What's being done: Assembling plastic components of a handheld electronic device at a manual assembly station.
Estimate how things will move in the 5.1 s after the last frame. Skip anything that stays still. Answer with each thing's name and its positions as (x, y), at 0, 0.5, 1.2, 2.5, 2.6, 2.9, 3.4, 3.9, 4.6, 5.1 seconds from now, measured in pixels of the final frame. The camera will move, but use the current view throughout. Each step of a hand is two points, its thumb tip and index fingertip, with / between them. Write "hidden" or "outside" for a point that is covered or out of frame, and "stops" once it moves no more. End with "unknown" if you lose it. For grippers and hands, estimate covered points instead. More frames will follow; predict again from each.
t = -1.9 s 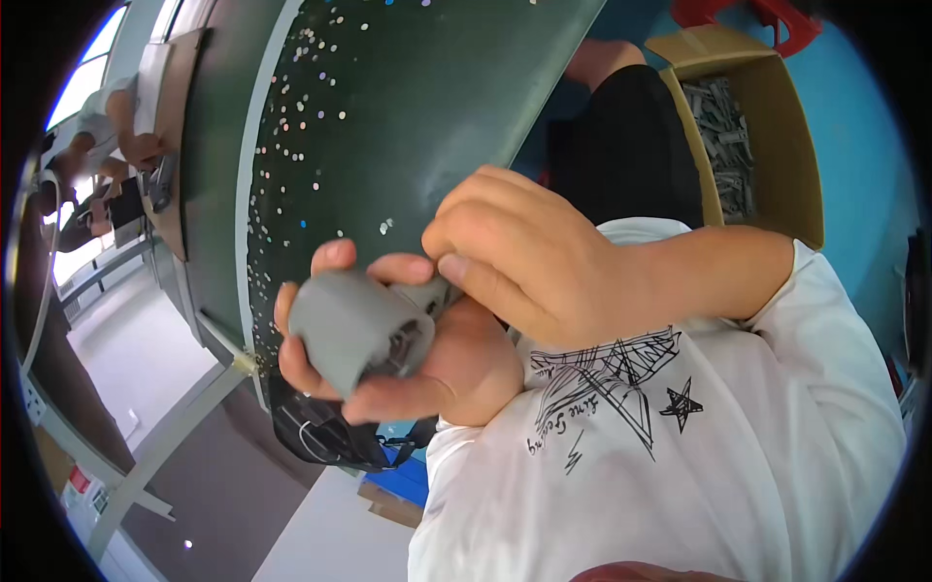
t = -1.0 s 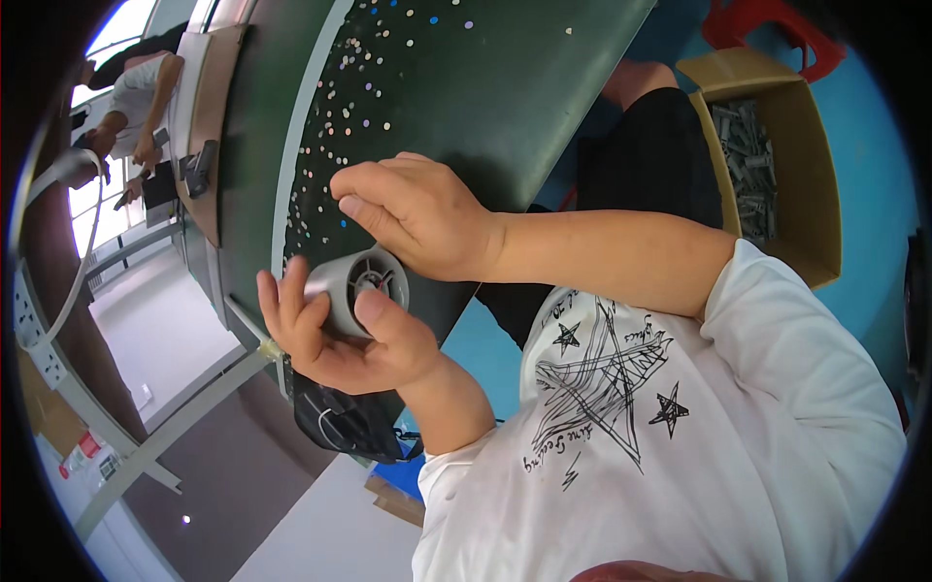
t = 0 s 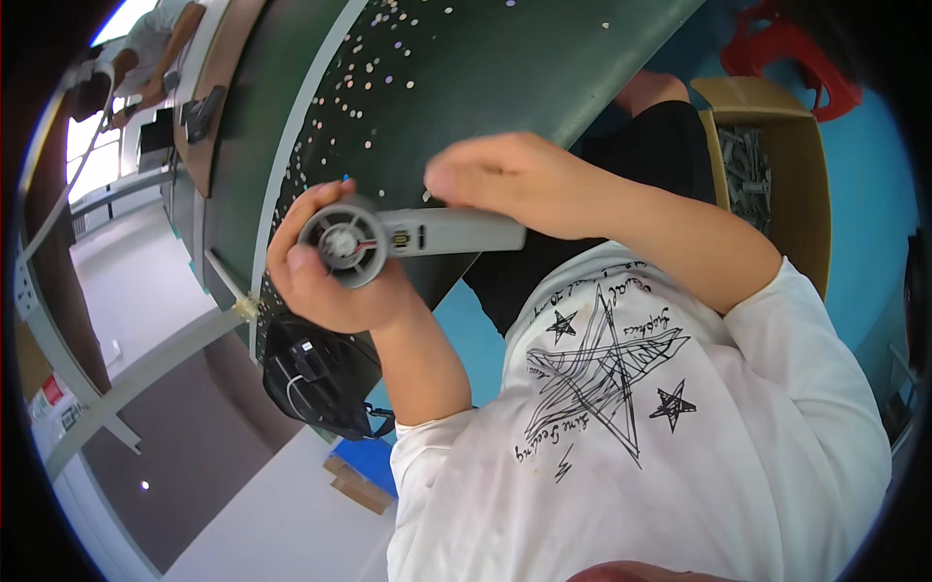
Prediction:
gray handheld fan: (396, 237) (470, 231) (298, 296) (296, 308) stops
gray fan body with blue battery: hidden hidden outside (422, 191) (426, 195) (456, 205) (476, 209) (484, 221) (467, 212) (450, 198)
gray plastic handle cover: hidden hidden hidden outside outside (505, 33) (505, 33) (505, 33) (496, 29) (485, 205)
left hand: (295, 254)/(307, 201) (374, 180)/(416, 153) (260, 273)/(274, 267) (408, 216)/(447, 165) (419, 219)/(454, 169) (479, 230)/(485, 177) (487, 238)/(506, 191) (472, 233)/(504, 215) (459, 217)/(489, 187) (455, 208)/(466, 171)
right hand: (434, 173)/(445, 180) (484, 244)/(513, 274) outside outside outside (527, 88)/(497, 68) (504, 213)/(490, 207) (536, 246)/(503, 232) (504, 57)/(496, 13) (567, 213)/(500, 190)

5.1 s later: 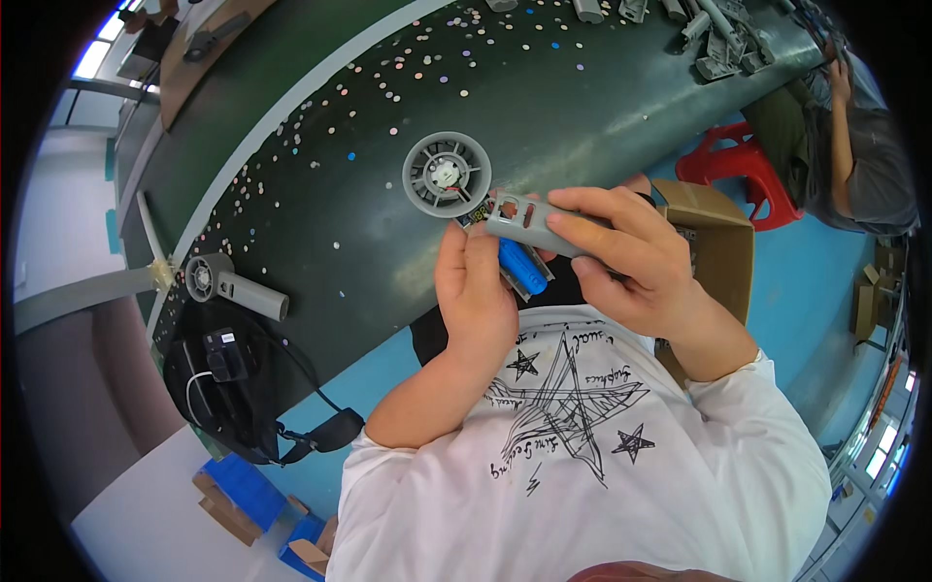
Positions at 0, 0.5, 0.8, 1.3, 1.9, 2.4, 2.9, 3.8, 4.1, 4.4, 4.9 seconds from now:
gray fan body with blue battery: (475, 214) (479, 210) (480, 204) (489, 203) (544, 232) (566, 233) (544, 197) outside outside (199, 15) hidden
gray plastic handle cover: (542, 228) (524, 233) (530, 225) (534, 240) (561, 272) (576, 264) (552, 230) outside outside hidden hidden
left hand: (480, 225)/(499, 195) (488, 231)/(496, 191) (490, 236)/(508, 185) (497, 238)/(514, 179) (547, 291)/(414, 199) (555, 280)/(428, 193) (549, 255)/(418, 159) (536, 89)/(525, 100) (560, 114)/(553, 108) (558, 123)/(546, 89) (516, 107)/(512, 117)
right hand: (594, 259)/(558, 220) (562, 272)/(536, 228) (560, 266)/(539, 225) (563, 282)/(538, 223) (577, 308)/(582, 251) (576, 290)/(587, 232) (570, 273)/(560, 221) outside outside (236, 38)/(242, 27) outside

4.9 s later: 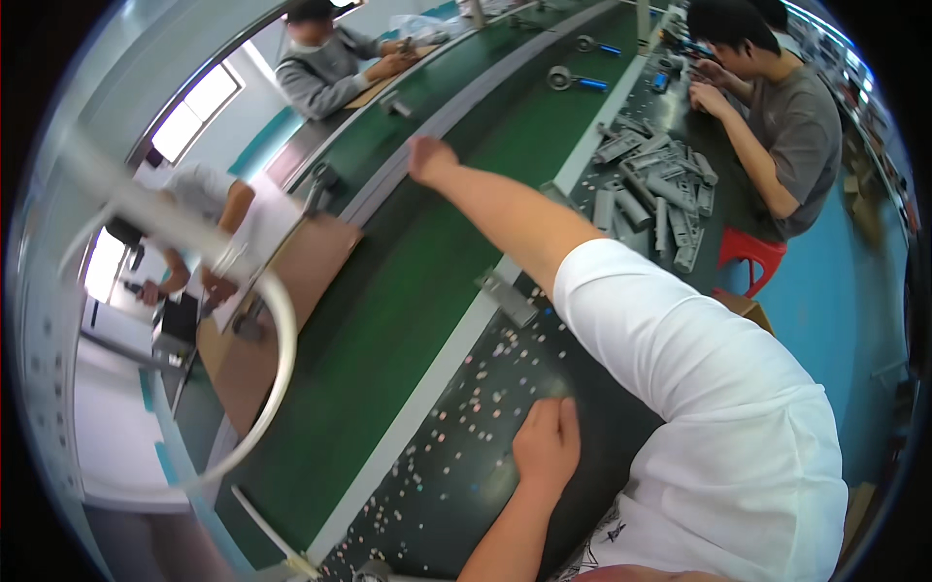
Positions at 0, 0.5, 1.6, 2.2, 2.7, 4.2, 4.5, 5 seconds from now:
gray fan body with blue battery: (574, 80) (584, 82) (552, 548) (612, 522) (615, 514) (632, 507) (636, 503) (624, 507)
gray plastic handle cover: (508, 298) (508, 298) (561, 380) (627, 413) (627, 413) (627, 413) (627, 413) (616, 402)
left hand: (571, 403)/(569, 407) (557, 425)/(564, 432) (561, 531)/(541, 495) (625, 514)/(604, 485) (634, 511)/(621, 485) (659, 518)/(645, 487) (661, 516)/(649, 487) (621, 520)/(625, 477)
right hand: (420, 151)/(420, 148) (602, 94)/(598, 88) (598, 376)/(575, 372) (621, 495)/(616, 488) (627, 499)/(620, 498) (655, 500)/(647, 496) (659, 502)/(644, 496) (642, 398)/(631, 383)

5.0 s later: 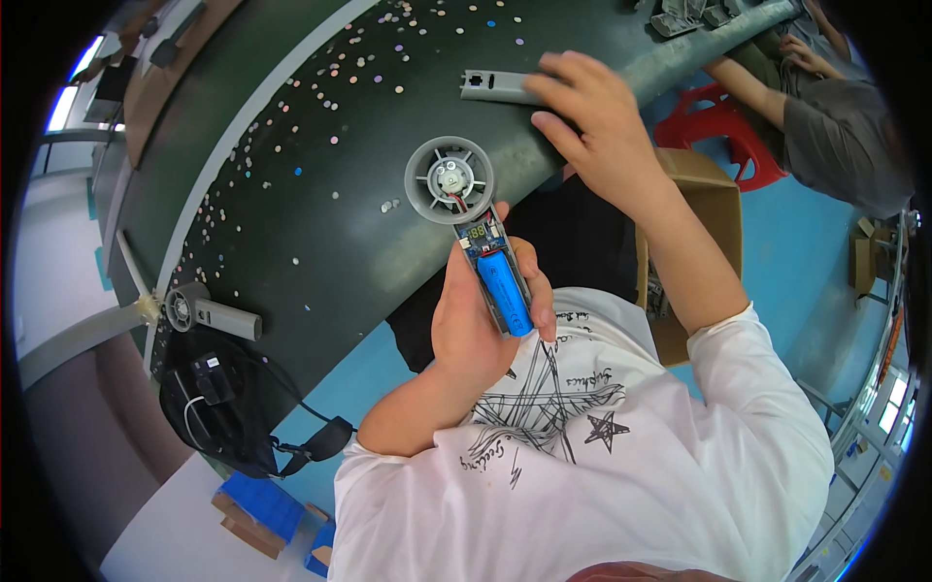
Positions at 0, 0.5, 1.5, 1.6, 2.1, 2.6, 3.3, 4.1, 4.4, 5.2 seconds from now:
gray fan body with blue battery: (476, 233) (414, 203) (407, 217) (418, 221) (452, 241) (463, 246) (483, 244) (494, 260) (493, 251) (488, 283)
gray plastic handle cover: (511, 89) (496, 202) (462, 239) (477, 245) (510, 262) (518, 261) (529, 258) (535, 278) (534, 266) (523, 253)
left hand: (471, 261)/(498, 201) (405, 224)/(429, 177) (425, 231)/(439, 181) (438, 240)/(446, 184) (499, 276)/(343, 204) (505, 275)/(353, 206) (518, 268)/(400, 196) (522, 288)/(416, 215) (521, 275)/(408, 214) (542, 321)/(486, 244)
right hand: (555, 110)/(541, 77) (547, 235)/(523, 202) (519, 272)/(503, 216) (516, 273)/(500, 216) (538, 288)/(530, 230) (538, 283)/(533, 227) (536, 287)/(535, 250) (538, 302)/(536, 261) (534, 286)/(542, 239) (450, 217)/(436, 190)

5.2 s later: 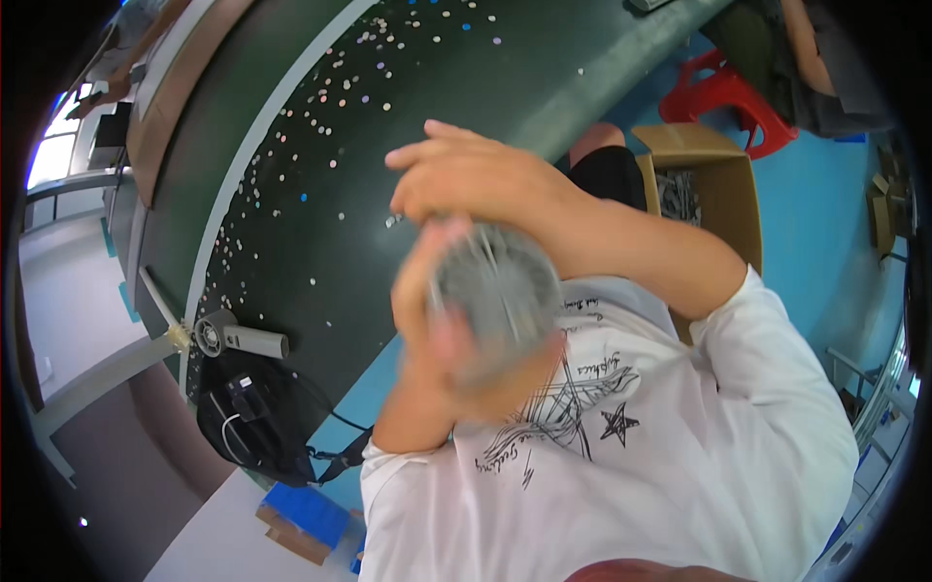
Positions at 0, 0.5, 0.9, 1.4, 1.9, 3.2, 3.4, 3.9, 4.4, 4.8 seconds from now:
gray fan body with blue battery: (491, 284) (457, 217) (489, 201) (440, 32) (207, 8) hidden hidden hidden hidden hidden
gray plastic handle cover: (522, 252) (511, 243) (537, 238) (471, 52) hidden hidden hidden hidden hidden hidden
gray fan body with blue battery: hidden hidden hidden outside outside (421, 211) (436, 224) (465, 235) (477, 237) (482, 242)
gray plastic handle cover: hidden hidden hidden outside hidden (502, 21) (514, 22) stops
left hand: (548, 316)/(481, 249) (488, 257)/(346, 160) (489, 210)/(397, 144) (414, 125)/(430, 124) (533, 98)/(524, 106) (434, 230)/(437, 174) (458, 253)/(453, 194) (497, 257)/(483, 208) (505, 255)/(492, 208) (506, 259)/(485, 212)
right hand: (451, 223)/(433, 199) (517, 239)/(472, 207) (539, 200)/(495, 242) (456, 57)/(445, 53) outside (531, 57)/(517, 38) (550, 45)/(541, 23) (485, 226)/(472, 215) (501, 227)/(485, 214) (502, 224)/(497, 213)

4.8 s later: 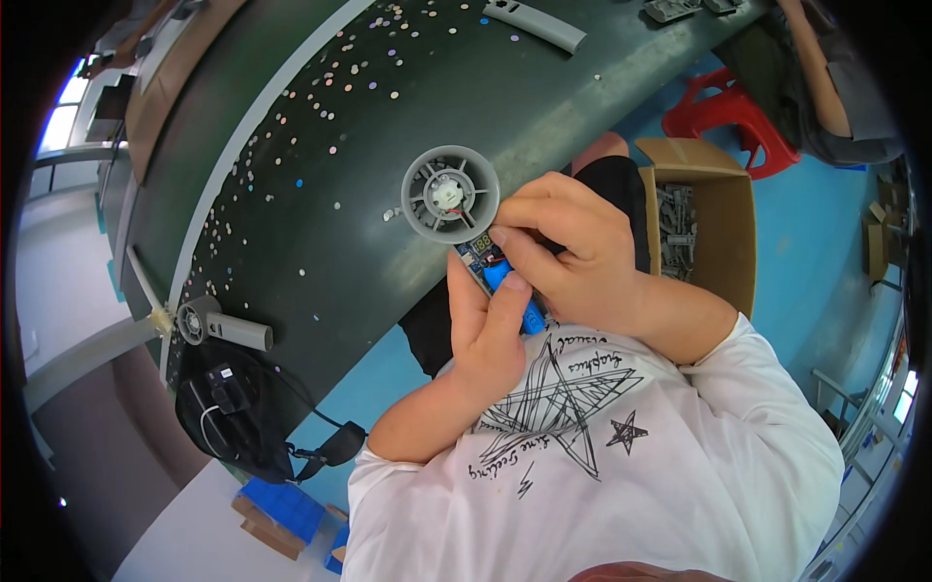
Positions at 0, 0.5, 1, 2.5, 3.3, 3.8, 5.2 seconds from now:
gray fan body with blue battery: (476, 244) (479, 251) (480, 240) (499, 260) (465, 233) (434, 212) (447, 216)
gray plastic handle cover: (536, 23) (536, 23) (536, 23) (536, 23) (537, 22) (486, 208) (466, 253)
left hand: (505, 265)/(486, 215) (515, 276)/(479, 207) (523, 275)/(516, 222) (543, 293)/(530, 230) (432, 246)/(496, 194) (400, 235)/(427, 176) (435, 248)/(459, 193)
right hand: (503, 229)/(499, 217) (512, 232)/(507, 216) (514, 237)/(503, 221) (547, 266)/(521, 243) (566, 43)/(561, 15) (554, 232)/(520, 196) (526, 283)/(508, 224)

